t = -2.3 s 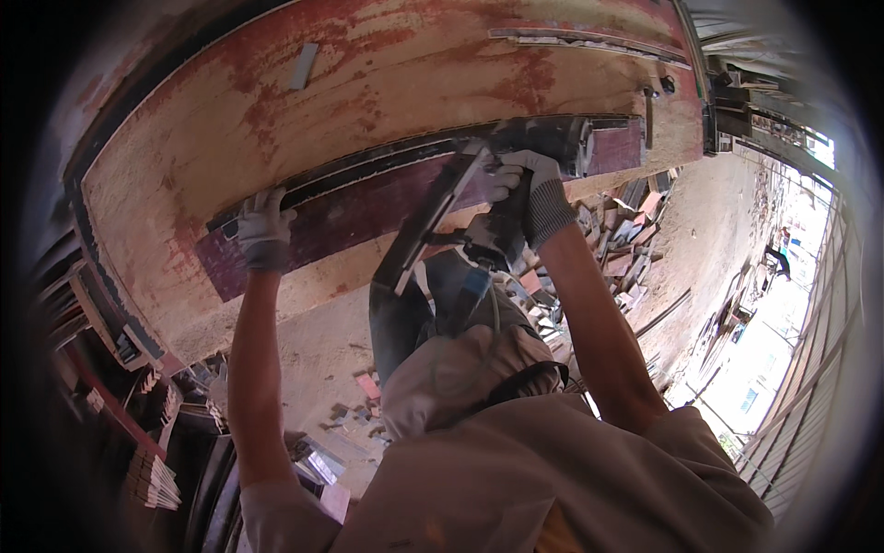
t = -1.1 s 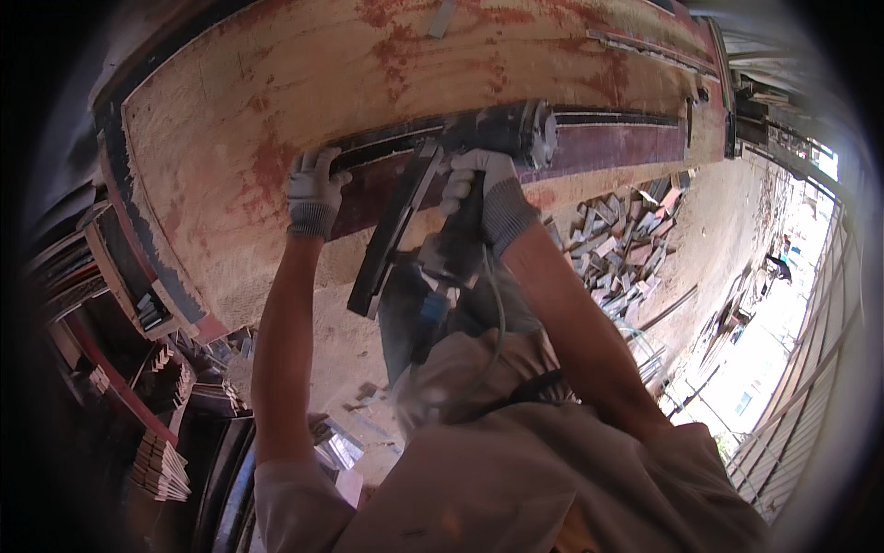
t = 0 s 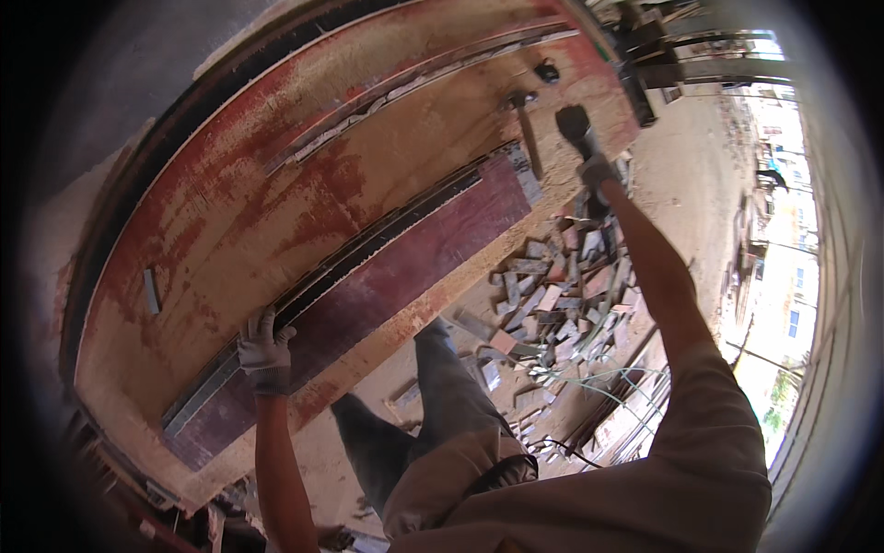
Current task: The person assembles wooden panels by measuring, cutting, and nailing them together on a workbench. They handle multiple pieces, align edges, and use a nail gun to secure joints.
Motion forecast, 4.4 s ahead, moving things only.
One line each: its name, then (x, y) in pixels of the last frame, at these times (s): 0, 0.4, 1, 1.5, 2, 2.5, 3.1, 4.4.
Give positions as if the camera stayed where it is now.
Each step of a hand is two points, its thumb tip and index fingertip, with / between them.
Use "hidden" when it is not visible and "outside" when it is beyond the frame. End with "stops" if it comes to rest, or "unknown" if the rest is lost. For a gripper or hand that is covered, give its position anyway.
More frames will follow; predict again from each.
black pneumatic nail gun: (583, 145) (565, 136) stops
long red wooden panel: (362, 283) (387, 264) (369, 266) (392, 248) (390, 250) (358, 273) (292, 335) (207, 419)
wooden-handled claw hammer: (526, 129) (526, 129) (526, 129) (519, 120) (528, 122) (466, 265) (462, 276) (208, 388)
left hand: (291, 331)/(268, 304) (274, 352)/(257, 334) (305, 367)/(287, 340) (448, 300)/(426, 263) (427, 310)/(408, 275) (391, 334)/(357, 308) (341, 369)/(309, 346) (190, 458)/(176, 452)
right hand: (576, 166)/(582, 158) (532, 154)/(530, 148) (508, 197)/(501, 179) (509, 135)/(530, 134) (522, 135)/(530, 130) (483, 295)/(487, 279) (454, 308)/(463, 311) (203, 426)/(220, 425)

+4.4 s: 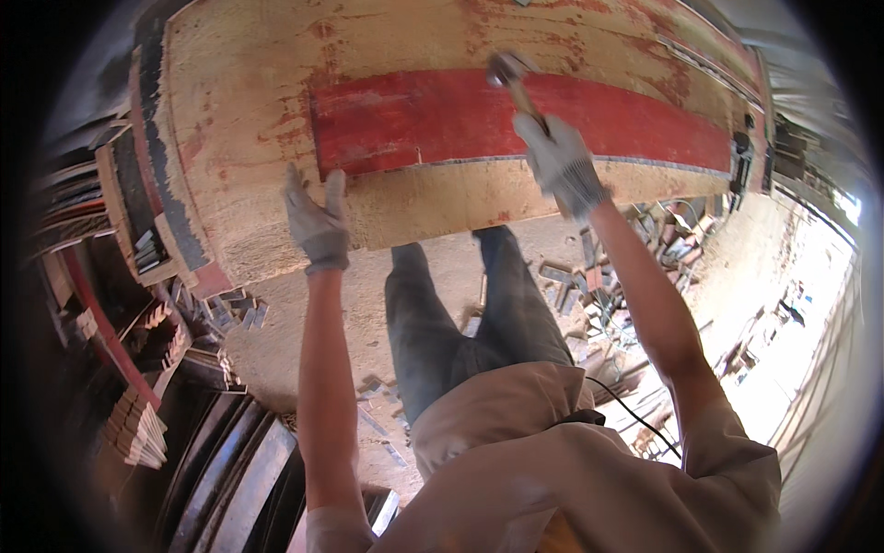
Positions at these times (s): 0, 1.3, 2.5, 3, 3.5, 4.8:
black pneumatic nail gun: (742, 156) (742, 156) (740, 168) (742, 188) (744, 220) (561, 221)
long red wooden panel: (532, 118) (462, 166) (548, 119) (513, 142) (552, 116) (558, 117)
wooden-handled claw hammer: (522, 100) outside outside outside outside hidden
left hand: (343, 173)/(308, 158) (202, 268)/(214, 265) (285, 173)/(276, 182) (335, 176)/(315, 175) (358, 133)/(331, 156) (388, 101)/(357, 123)
right hand: (519, 119)/(523, 139) (650, 106)/(649, 110) (729, 179)/(731, 185) (721, 154)/(724, 160) (742, 232)/(738, 233) (547, 240)/(560, 255)

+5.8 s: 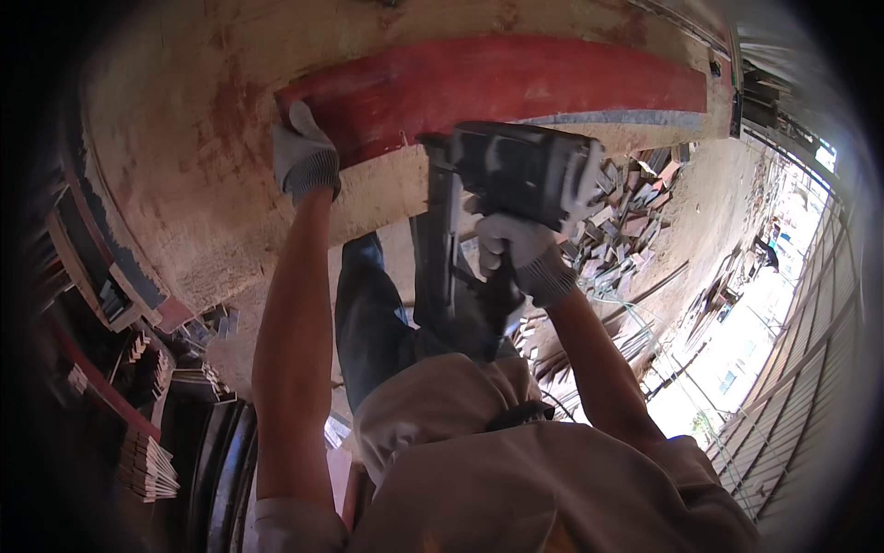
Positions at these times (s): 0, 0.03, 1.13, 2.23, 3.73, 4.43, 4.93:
black pneumatic nail gun: (490, 207) (507, 202) (622, 52) (622, 52) (622, 52) (662, 64) (704, 103)
long red wooden panel: (490, 80) (493, 77) (482, 82) (482, 73) (520, 82) (528, 88) (544, 94)
wooden-handled claw hammer: hidden hidden outside (453, 125) (537, 84) outside outside
left hand: (299, 103)/(278, 127) (298, 104)/(277, 126) (291, 114)/(285, 138) (285, 97)/(277, 112) (276, 114)/(265, 117) (359, 143)/(343, 174) (394, 131)/(393, 139)
right hand: (485, 224)/(497, 247) (500, 218)/(509, 242) (435, 4)/outside (469, 172)/(479, 147) (535, 110)/(536, 120) (662, 87)/(664, 86) (700, 106)/(706, 107)

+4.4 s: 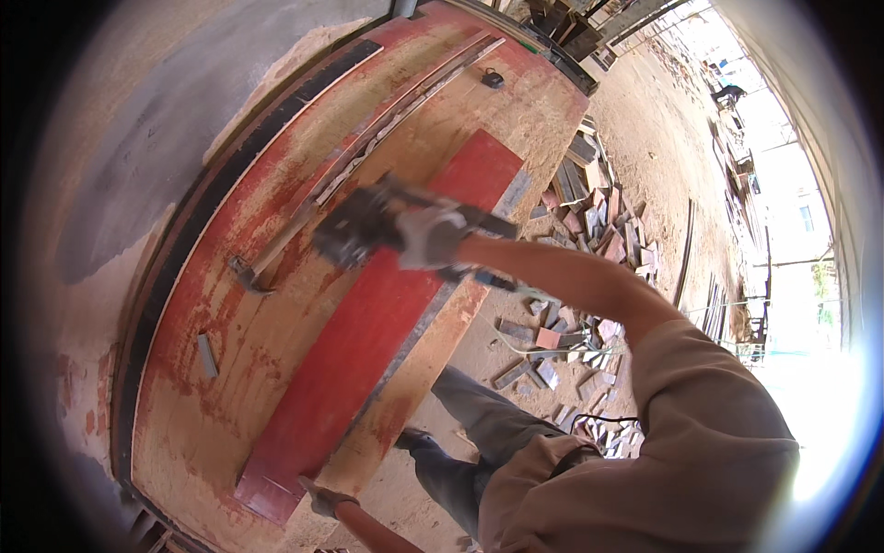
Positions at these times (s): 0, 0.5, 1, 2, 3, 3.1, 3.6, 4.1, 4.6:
black pneumatic nail gun: (394, 228) (520, 126) (524, 134) stops
long red wooden panel: (373, 325) (394, 308) (365, 363) outside hidden hidden hidden hidden hidden
long dark grey wooden panel: (435, 307) (435, 307) (435, 307) (435, 307) (435, 307) (435, 307) (435, 307) (435, 307) (390, 319)
left hand: (297, 479)/(311, 487) (301, 470)/(310, 466) (337, 431)/(343, 420) outside outside outside outside (346, 468)/(365, 462) (384, 332)/(403, 328)
right hand: (415, 253)/(424, 237) (518, 138)/(527, 127) (537, 133)/(554, 141) unknown

